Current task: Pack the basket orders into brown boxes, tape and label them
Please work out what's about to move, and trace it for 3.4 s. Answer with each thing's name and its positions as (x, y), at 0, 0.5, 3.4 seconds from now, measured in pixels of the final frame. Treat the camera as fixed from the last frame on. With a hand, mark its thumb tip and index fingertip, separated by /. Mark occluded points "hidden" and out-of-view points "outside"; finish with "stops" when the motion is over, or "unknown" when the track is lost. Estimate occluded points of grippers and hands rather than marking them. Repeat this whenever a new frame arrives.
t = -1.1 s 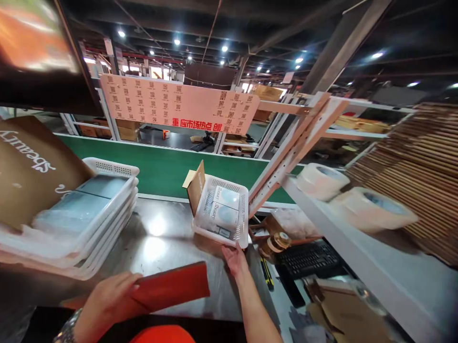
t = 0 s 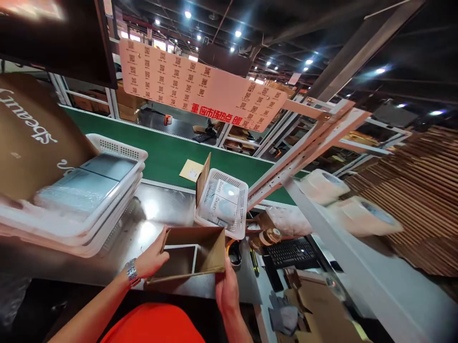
brown cardboard shipping box: (190, 255) (182, 258) (178, 269)
yellow tape dispenser: (234, 252) (234, 252) (194, 256)
left hand: (165, 251)/(166, 226) (172, 257)/(164, 238) (170, 226)/(169, 225)
right hand: (229, 259)/(221, 250) (193, 250)/(200, 236) (205, 253)/(200, 253)

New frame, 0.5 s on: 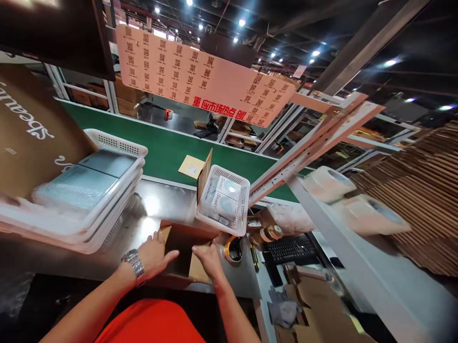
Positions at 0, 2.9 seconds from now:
brown cardboard shipping box: (183, 253) (179, 264)
yellow tape dispenser: (233, 250) (195, 252)
left hand: (173, 253)/(164, 234) (171, 222)/(170, 220)
right hand: (194, 246)/(201, 232) (206, 249)/(201, 249)

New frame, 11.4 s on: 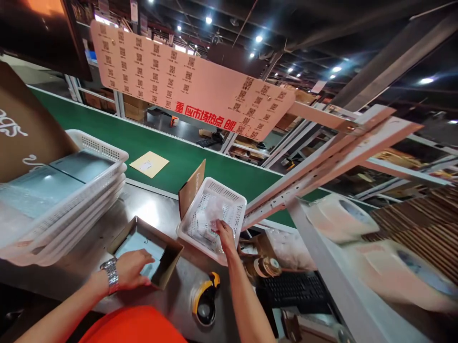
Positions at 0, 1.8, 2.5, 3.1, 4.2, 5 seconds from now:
small bubble-wrapped product: (213, 217) (156, 248) (157, 244) (154, 248) hidden (164, 267)
left hand: (150, 279)/(154, 267) (152, 231)/(154, 240) (145, 225)/(136, 240) (149, 230)/(149, 241) unknown
right hand: (217, 219)/(212, 226) (153, 261)/(149, 250) (149, 255)/(166, 237) (147, 259)/(153, 237) (208, 249)/(207, 240) (207, 244)/(202, 243)

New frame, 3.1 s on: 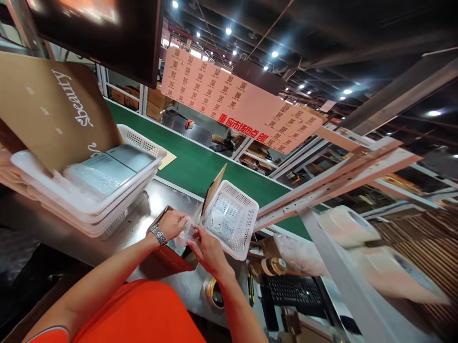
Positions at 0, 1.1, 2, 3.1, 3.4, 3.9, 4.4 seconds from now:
small bubble-wrapped product: (186, 234) hidden (189, 254) (189, 254) (189, 254) (189, 254) hidden
right hand: (187, 241)/(191, 224) (230, 242)/(227, 235) (227, 238)/(221, 238) (185, 244)/(190, 240) (189, 252)/(188, 255) (197, 251)/(205, 240) (182, 245)/(192, 240)

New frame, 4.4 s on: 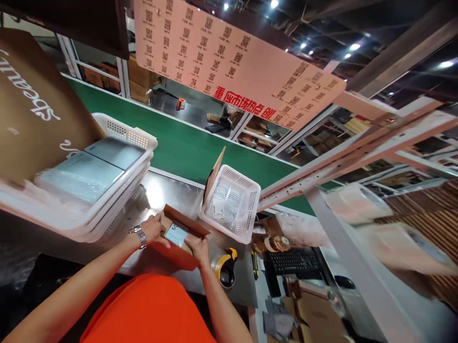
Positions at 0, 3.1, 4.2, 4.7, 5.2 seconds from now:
brown cardboard shipping box: (180, 238) (176, 259) (175, 254) (180, 254) (181, 249)
yellow tape dispenser: (225, 268) (187, 247) hidden (204, 284) (228, 265)
left hand: (168, 250)/(164, 232) (167, 215)/(165, 223) (173, 227)/(163, 237) stops
right hand: (186, 239)/(195, 231) (187, 261)/(189, 245) unknown

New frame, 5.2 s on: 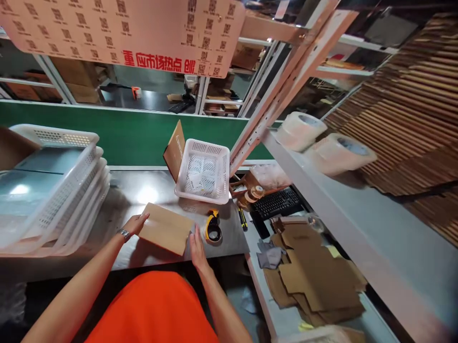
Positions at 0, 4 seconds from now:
brown cardboard shipping box: (166, 230) (140, 228)
white shipping label: (195, 179) (130, 236)
left hand: (151, 211)/(150, 223) (151, 244)/(153, 240)
right hand: (192, 235)/(197, 223) (148, 250)/(150, 251)

